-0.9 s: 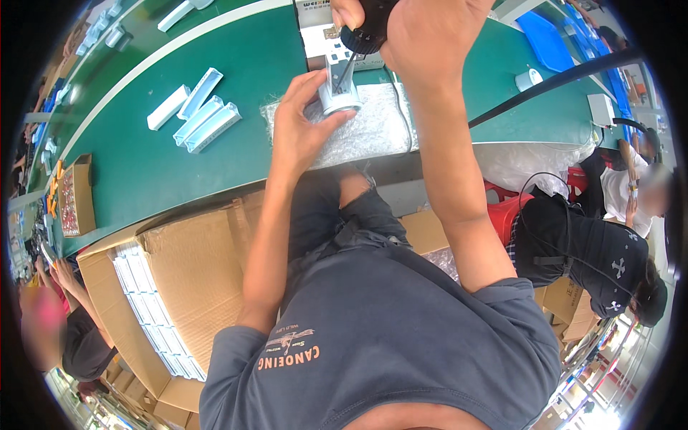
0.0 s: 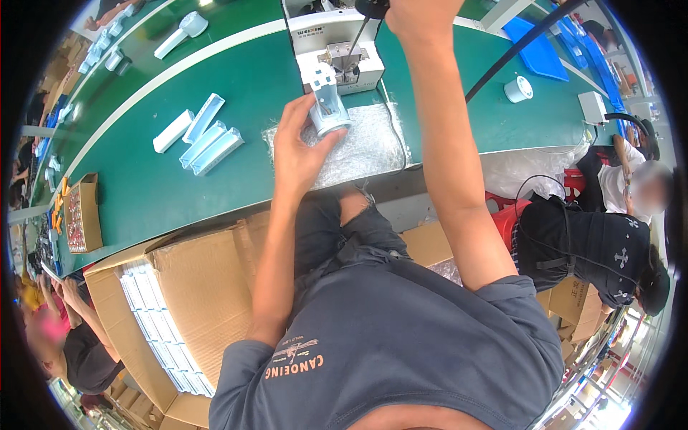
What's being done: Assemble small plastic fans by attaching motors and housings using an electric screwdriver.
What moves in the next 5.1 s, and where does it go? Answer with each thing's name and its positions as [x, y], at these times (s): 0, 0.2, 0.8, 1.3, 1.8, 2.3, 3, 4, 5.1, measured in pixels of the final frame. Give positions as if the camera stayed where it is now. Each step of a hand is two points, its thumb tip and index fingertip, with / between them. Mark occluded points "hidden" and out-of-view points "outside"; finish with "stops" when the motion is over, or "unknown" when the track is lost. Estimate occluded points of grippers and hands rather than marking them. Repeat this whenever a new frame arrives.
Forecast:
black electric screwdriver: [373, 8] [370, 13] [365, 39] [360, 42] [559, 64] [474, 15] stops
light blue fan body with handle: [328, 104] [329, 104] [332, 106] [334, 108] [285, 121] [225, 26] [223, 17] stops
round light blue motor housing: [518, 89] [518, 89] [518, 89] [518, 89] [518, 89] [518, 89] [517, 87] [333, 144] [333, 154]
light blue fan handle shell: [217, 152] [217, 152] [217, 152] [217, 152] [217, 152] [217, 152] [217, 152] [253, 151] [274, 141]
left hand: [342, 133]/[319, 96] [343, 133]/[319, 95] [346, 130]/[321, 91] [346, 131]/[325, 95] [304, 148]/[277, 116] [232, 11]/[231, 24] [224, 162]/[210, 140] [259, 164]/[243, 148] [280, 146]/[265, 121]

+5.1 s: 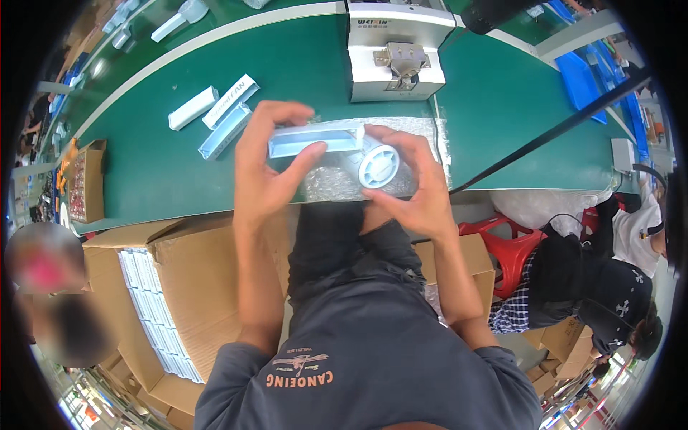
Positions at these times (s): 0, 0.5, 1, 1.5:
round light blue motor housing: [378, 167] [399, 155] [388, 152] [379, 152]
light blue fan handle shell: [315, 141] [380, 123] [412, 141] [410, 147]
left hand: [319, 146]/[306, 115] [377, 144]/[397, 86] [395, 176]/[391, 118] [397, 170]/[393, 120]
right hand: [368, 190]/[386, 138] [378, 174]/[404, 123] [392, 156]/[399, 120] [410, 155]/[400, 121]

